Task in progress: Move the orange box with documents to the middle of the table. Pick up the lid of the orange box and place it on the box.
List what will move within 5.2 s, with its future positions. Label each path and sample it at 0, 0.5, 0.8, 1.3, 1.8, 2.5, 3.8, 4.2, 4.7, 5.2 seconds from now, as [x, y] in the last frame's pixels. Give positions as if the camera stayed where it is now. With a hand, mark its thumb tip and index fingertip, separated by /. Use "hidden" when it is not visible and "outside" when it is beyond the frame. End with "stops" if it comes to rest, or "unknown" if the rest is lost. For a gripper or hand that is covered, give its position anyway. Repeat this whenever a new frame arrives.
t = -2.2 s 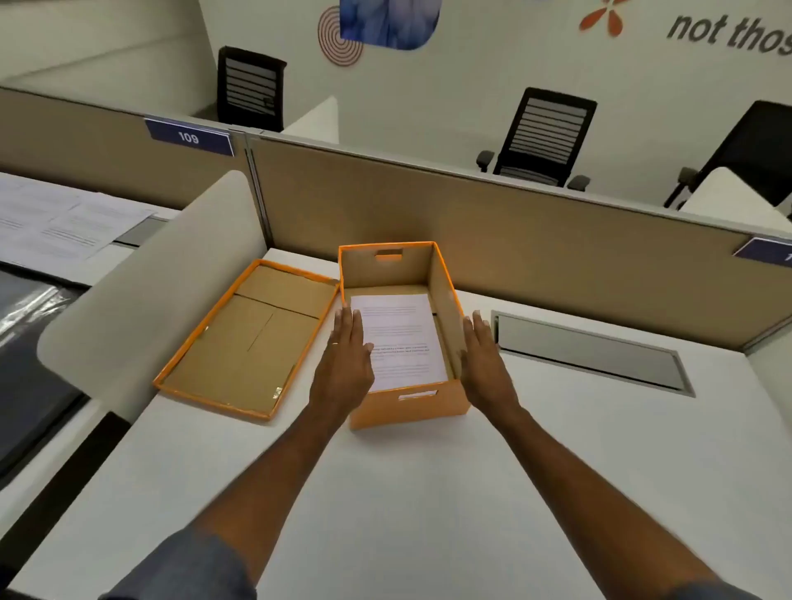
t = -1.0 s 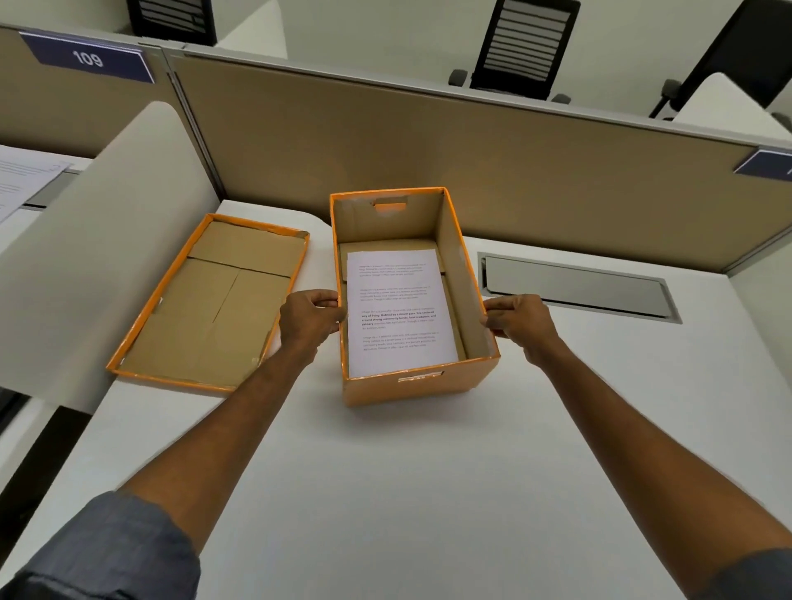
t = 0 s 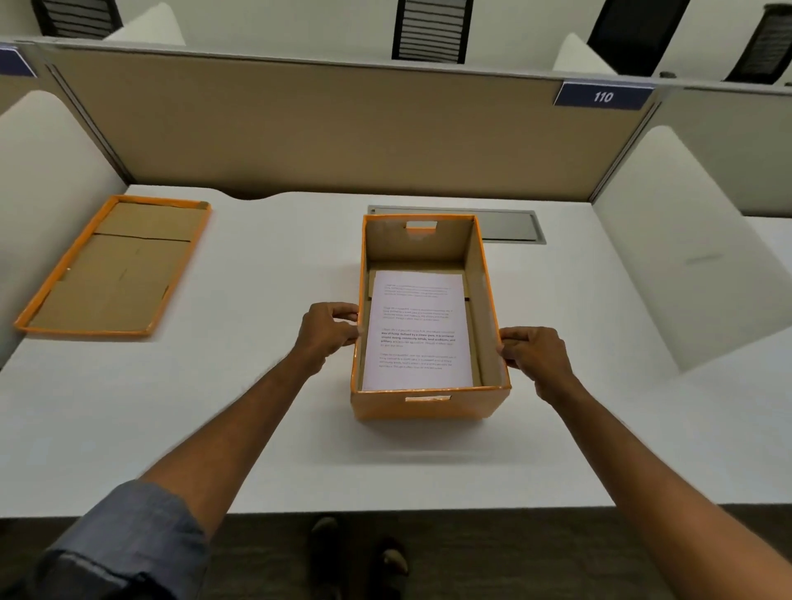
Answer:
orange box lid: [121, 264] [121, 264] [121, 264] [121, 264] [121, 264] [141, 261] [367, 227] [416, 221] [421, 218] [428, 215]
left hand: [359, 334]/[354, 313] [353, 304]/[338, 294] [268, 291]/[252, 285] [122, 293]/[103, 288] [90, 311]/[76, 303] [64, 303]/[68, 296] [278, 276]/[268, 256] [396, 341]/[421, 331] unknown
right hand: [503, 351]/[496, 338] [472, 315]/[504, 297] [329, 289]/[352, 260] [165, 274]/[192, 252] [133, 299]/[148, 280] [190, 297]/[200, 268] [425, 297]/[443, 253] [500, 282]/[508, 259] unknown

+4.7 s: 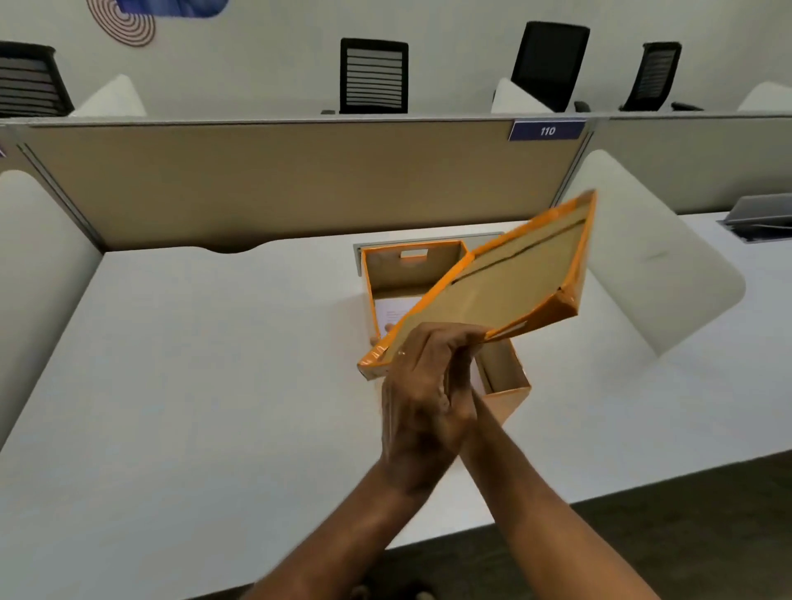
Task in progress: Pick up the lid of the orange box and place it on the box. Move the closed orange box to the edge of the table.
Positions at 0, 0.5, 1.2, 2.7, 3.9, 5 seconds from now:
orange box lid: [445, 253] [455, 249] [445, 306] [439, 330] [434, 337] [439, 322]

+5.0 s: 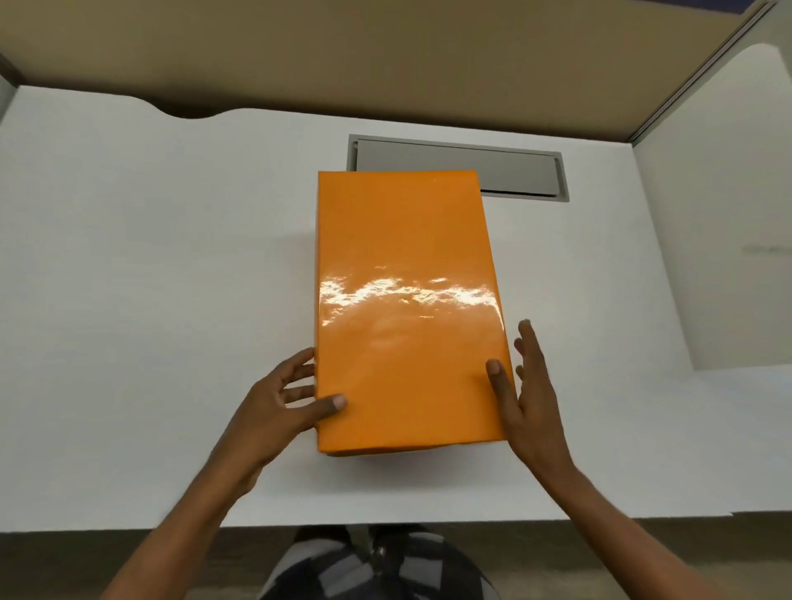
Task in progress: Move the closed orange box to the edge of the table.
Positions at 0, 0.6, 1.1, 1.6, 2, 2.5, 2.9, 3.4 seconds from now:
orange cardboard box with documents: [408, 334] [408, 334] [411, 333] [543, 264] [636, 205] [622, 194] [627, 195] [639, 190]
orange box lid: [408, 307] [413, 313] [416, 314] [577, 229] [686, 165] [667, 158] [672, 158] [683, 155]
left hand: [342, 399]/[319, 350] [319, 386]/[307, 358] [336, 376]/[319, 326] [492, 276]/[467, 227] [614, 210]/[584, 173] [604, 194]/[581, 164] [617, 193]/[588, 165] [635, 201]/[601, 165]
right hand: [493, 368]/[525, 325] [519, 368]/[521, 338] [489, 393]/[496, 340] [667, 323]/[668, 279] [743, 245]/[749, 222] [718, 216]/[727, 206] [700, 222]/[702, 209] [675, 229]/[701, 206]

